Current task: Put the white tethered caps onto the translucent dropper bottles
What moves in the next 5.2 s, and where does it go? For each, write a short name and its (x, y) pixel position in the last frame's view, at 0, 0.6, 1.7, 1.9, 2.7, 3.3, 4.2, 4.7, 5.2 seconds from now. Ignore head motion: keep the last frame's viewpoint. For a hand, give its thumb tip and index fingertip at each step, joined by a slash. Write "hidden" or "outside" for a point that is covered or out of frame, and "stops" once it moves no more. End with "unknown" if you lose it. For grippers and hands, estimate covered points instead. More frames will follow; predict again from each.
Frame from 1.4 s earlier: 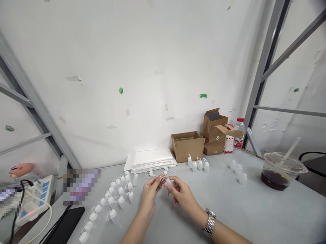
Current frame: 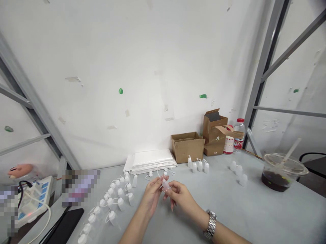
right hand: (164, 188)/(164, 190) (168, 189)/(168, 188) (167, 188)/(168, 189) (165, 187)/(166, 191) (168, 188)/(166, 189) (168, 183)/(165, 192) (166, 187)/(166, 186) (169, 182)/(168, 192) (171, 183)/(166, 193)

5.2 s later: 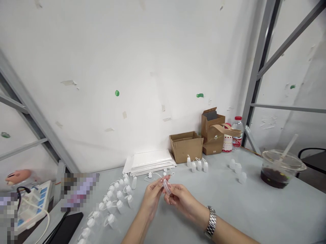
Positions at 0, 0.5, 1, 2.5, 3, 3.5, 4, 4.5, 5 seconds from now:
translucent dropper bottle: (167, 187) (166, 183) (166, 184) (170, 178) (168, 182) stops
white cap tether with ring: (159, 176) (161, 177) (163, 177) (165, 172) (159, 174) (157, 174) (161, 174) (160, 174) hidden
white nozzle cap: (150, 175) (150, 175) (150, 175) (150, 173) (161, 177) (162, 178) stops
left hand: (164, 178)/(169, 177) (160, 176)/(165, 176) (164, 179)/(168, 177) (151, 174)/(152, 173) (163, 177)/(163, 175) (161, 177)/(163, 176) (161, 178)/(164, 177) (161, 177)/(164, 176) (164, 177)/(165, 176)
right hand: (169, 183)/(164, 194) (166, 183)/(164, 190) (168, 183)/(165, 193) (169, 178)/(168, 185) (168, 183)/(167, 189) (167, 184)/(170, 191) (169, 186)/(169, 185) (170, 178)/(167, 191) (170, 178)/(169, 189)

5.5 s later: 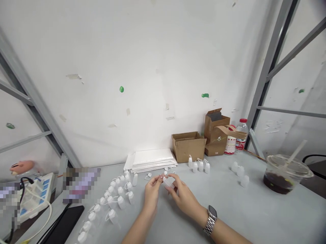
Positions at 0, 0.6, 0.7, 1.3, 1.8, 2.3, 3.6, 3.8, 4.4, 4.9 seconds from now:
left hand: (163, 175)/(165, 176) (162, 176)/(163, 179) (162, 176)/(162, 181) (163, 177)/(163, 183) (163, 177)/(163, 182) (163, 177)/(165, 180) (157, 175)/(159, 168) (155, 175)/(157, 169) (155, 175)/(156, 173) (157, 175)/(158, 174)
right hand: (168, 186)/(166, 177) (167, 187)/(163, 179) (167, 187)/(163, 180) (169, 187)/(166, 181) (168, 188)/(166, 181) (168, 188)/(168, 182) (173, 181)/(173, 184) (171, 184)/(172, 188) (171, 186)/(171, 191) (171, 187)/(170, 191)

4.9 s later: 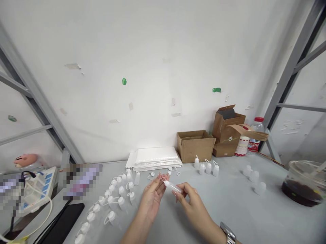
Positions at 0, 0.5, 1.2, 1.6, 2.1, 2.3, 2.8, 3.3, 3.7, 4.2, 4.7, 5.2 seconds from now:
translucent dropper bottle: (173, 187) (173, 187) (172, 188) (172, 189) (185, 193) (227, 186) (222, 177) (219, 175) (214, 177) (210, 177) stops
white nozzle cap: (167, 183) (166, 183) (167, 183) (166, 184) (181, 187) (225, 182) (221, 174) (217, 172) (208, 173) (206, 174) (210, 172) (209, 171)
capped translucent dropper bottle: (202, 169) (202, 169) (202, 169) (202, 169) (202, 169) (202, 169) (202, 169) (202, 169) (202, 169) (202, 169) (202, 169) (186, 181)
left hand: (160, 176)/(161, 175) (160, 176)/(161, 175) (160, 176)/(163, 175) (161, 178)/(164, 177) (171, 181)/(171, 177) (168, 180)/(169, 178) (173, 184)/(172, 180) (173, 184)/(173, 181) stops
right hand: (176, 191)/(174, 195) (175, 192)/(174, 195) (175, 193)/(173, 195) (174, 194)/(173, 196) (186, 194)/(187, 195) (216, 185)/(221, 193) (219, 181)/(224, 185) (222, 182)/(223, 183) (222, 183)/(224, 184) (215, 181)/(214, 183) (211, 177)/(211, 178) (191, 178)/(194, 178)

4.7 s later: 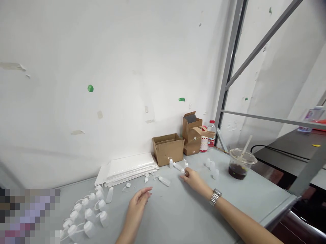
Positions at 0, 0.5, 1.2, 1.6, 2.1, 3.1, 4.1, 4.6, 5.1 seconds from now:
capped translucent dropper bottle: (165, 181) (161, 183) (191, 172) (183, 177) (191, 190) (192, 165) stops
translucent dropper bottle: (215, 174) (215, 174) (215, 174) (215, 174) (215, 174) hidden (164, 190) (160, 188) (156, 194)
white nozzle cap: (146, 180) (146, 180) (146, 180) (146, 180) (139, 186) (138, 187) (136, 189) (139, 182) (137, 181)
left hand: (149, 191)/(151, 188) (149, 190)/(150, 188) (142, 190)/(144, 186) (140, 191)/(140, 182) (134, 190)/(134, 183) (133, 190)/(135, 187) (135, 190)/(138, 184) (135, 186)/(139, 181) (135, 185)/(133, 178)
right hand: (182, 175)/(183, 175) (165, 179)/(168, 179) (190, 174)/(191, 176) (197, 174)/(200, 169) (199, 194)/(190, 187) (197, 166)/(198, 160) (164, 195)/(164, 193) (156, 192)/(161, 195) (155, 199)/(158, 200)

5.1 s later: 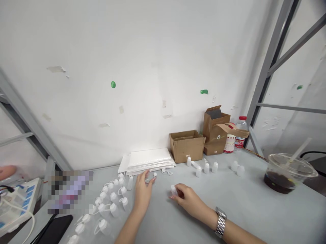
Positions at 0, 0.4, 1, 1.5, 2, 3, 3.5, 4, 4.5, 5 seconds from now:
translucent dropper bottle: (174, 191) (174, 191) (174, 186) (169, 192) (171, 189) (171, 189) (171, 188) (172, 192) (169, 188) (169, 186)
white cap tether with ring: hidden (146, 181) (155, 182) (161, 184) (167, 179) (165, 180) (165, 182) (164, 177) (159, 177) (159, 177)
left hand: (153, 178)/(151, 172) (149, 183)/(149, 178) (158, 179)/(159, 180) (166, 184)/(167, 184) (167, 182)/(172, 184) (166, 183)/(170, 183) (166, 182)/(171, 180) (168, 183)/(174, 183) (165, 181)/(168, 179) (163, 180)/(169, 178)
right hand: (172, 196)/(175, 198) (172, 196)/(176, 198) (171, 190)/(175, 198) (168, 198)/(171, 204) (168, 196)/(170, 202) (169, 192)/(168, 197) (170, 190)/(168, 190) (174, 190)/(171, 198) (171, 191)/(168, 194) (174, 186)/(169, 195)

